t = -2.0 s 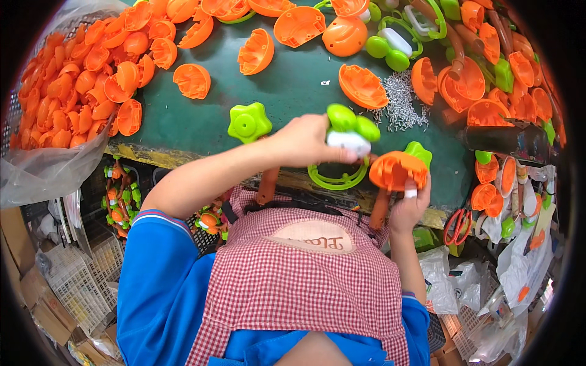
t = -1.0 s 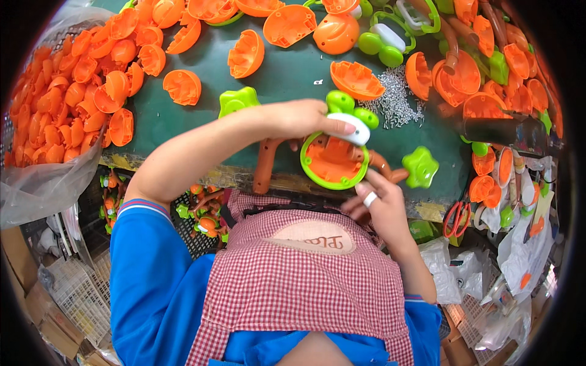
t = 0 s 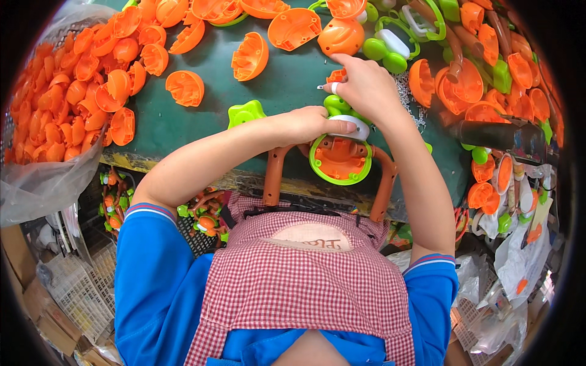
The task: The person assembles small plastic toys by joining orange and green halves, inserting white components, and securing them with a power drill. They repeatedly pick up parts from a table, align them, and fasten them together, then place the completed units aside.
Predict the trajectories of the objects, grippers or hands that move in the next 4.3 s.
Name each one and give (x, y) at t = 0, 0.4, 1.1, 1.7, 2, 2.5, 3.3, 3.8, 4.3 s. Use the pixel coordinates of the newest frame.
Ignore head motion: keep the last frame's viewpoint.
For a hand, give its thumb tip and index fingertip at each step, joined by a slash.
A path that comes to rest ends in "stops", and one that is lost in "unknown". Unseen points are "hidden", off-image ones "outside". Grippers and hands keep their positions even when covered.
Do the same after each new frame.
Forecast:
green ring with white eye piece: (346, 134) (332, 145) (338, 125) (347, 129) (347, 131) (344, 142) (345, 135) (347, 129) (352, 127)
orange back half shell: (341, 158) (339, 161) (335, 170) hidden hidden hidden hidden hidden hidden
orange smiling face shell: (340, 81) (369, 121) (347, 138) (345, 157) (340, 160) (337, 170) (347, 163) (347, 169) (346, 170)
brown handle with green star: (388, 174) (387, 174) (386, 161) (386, 177) (399, 167) (383, 182) stops
black power screwdriver: (502, 136) (502, 136) (502, 136) (502, 136) (502, 136) (502, 136) (467, 136) (475, 173) (470, 174)
left hand: (357, 126)/(343, 134) (350, 125)/(333, 135) (340, 127)/(330, 136) (353, 126)/(331, 134) (355, 128)/(335, 134) (339, 179)/(336, 144) (335, 186)/(346, 174) (357, 156)/(360, 139) (356, 152)/(359, 144)
right hand: (333, 84)/(334, 60) (389, 135)/(398, 94) (354, 165)/(349, 138) (354, 179)/(364, 140) (347, 185)/(352, 147) (451, 177)/(478, 162) (435, 125)/(458, 96) (482, 209)/(497, 108) (479, 227)/(493, 105)

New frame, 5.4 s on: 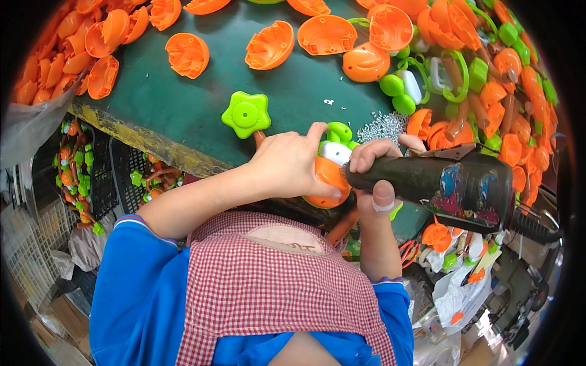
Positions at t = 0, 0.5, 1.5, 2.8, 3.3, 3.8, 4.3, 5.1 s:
green ring with white eye piece: (335, 153) (337, 155) (343, 152) (339, 138) (340, 153) (341, 152) (342, 152) (347, 150)
brown handle with green star: (346, 224) (357, 206) (356, 208) (360, 209) (350, 218) (334, 235) (343, 228) (356, 204)
black power screwdriver: (435, 185) (458, 166) (450, 253) (460, 249) (437, 273) (410, 249) (438, 223) (453, 190)
left hand: (334, 195)/(316, 130) (331, 193)/(318, 133) (323, 200)/(349, 176) (348, 195)/(359, 185) (316, 196)/(340, 176) (317, 194)/(341, 176) (319, 199)/(337, 162) (330, 159)/(335, 148)
right hand: (376, 192)/(401, 129) (422, 176)/(432, 93) (427, 278)/(465, 192) (451, 274)/(481, 201) (414, 303)/(464, 205) (347, 262)/(385, 170) (401, 262)/(399, 136) (464, 241)/(486, 131)

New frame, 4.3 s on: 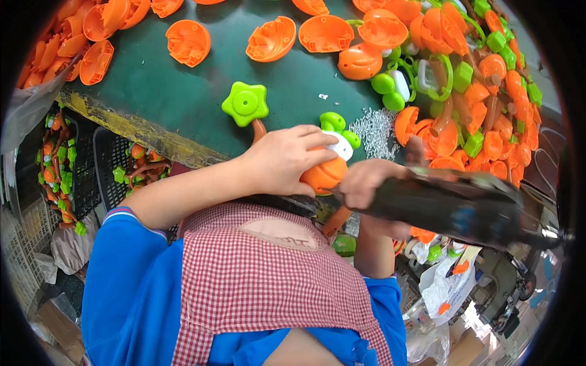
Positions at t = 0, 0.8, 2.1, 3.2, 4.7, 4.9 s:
brown handle with green star: (258, 129) (258, 118) (265, 110) hidden hidden hidden
brown handle with green star: (339, 218) (353, 194) (339, 220) hidden hidden hidden
black power screwdriver: (438, 204) (448, 175) (424, 157) (471, 206) stops
brown handle with green star: hidden hidden hidden hidden (470, 102) (431, 161)
left hand: (314, 190)/(333, 154) (327, 150)/(332, 140) (325, 190)/(326, 142) outside outside outside
right hand: (405, 242)/(399, 128) (460, 221)/(476, 127) (404, 201)/(394, 112) (444, 224)/(455, 236) (524, 99)/(518, 75) (470, 139)/(468, 105)

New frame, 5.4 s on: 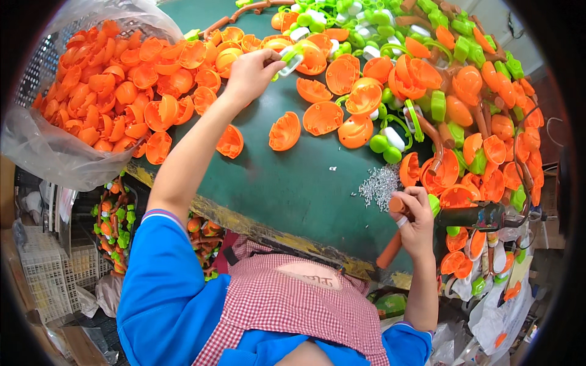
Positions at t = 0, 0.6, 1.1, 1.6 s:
green ring with white eye piece: (289, 62) (325, 219) (326, 223) (342, 211)
brown handle with green star: (403, 224) (377, 247) (369, 248) (375, 242)
left hand: (283, 73)/(278, 71) (305, 252)/(311, 248) (303, 257)/(310, 251) (318, 245)/(316, 242)
right hand: (390, 212)/(392, 194) (366, 243)/(369, 231) (356, 245)/(353, 233) (337, 251)/(335, 241)

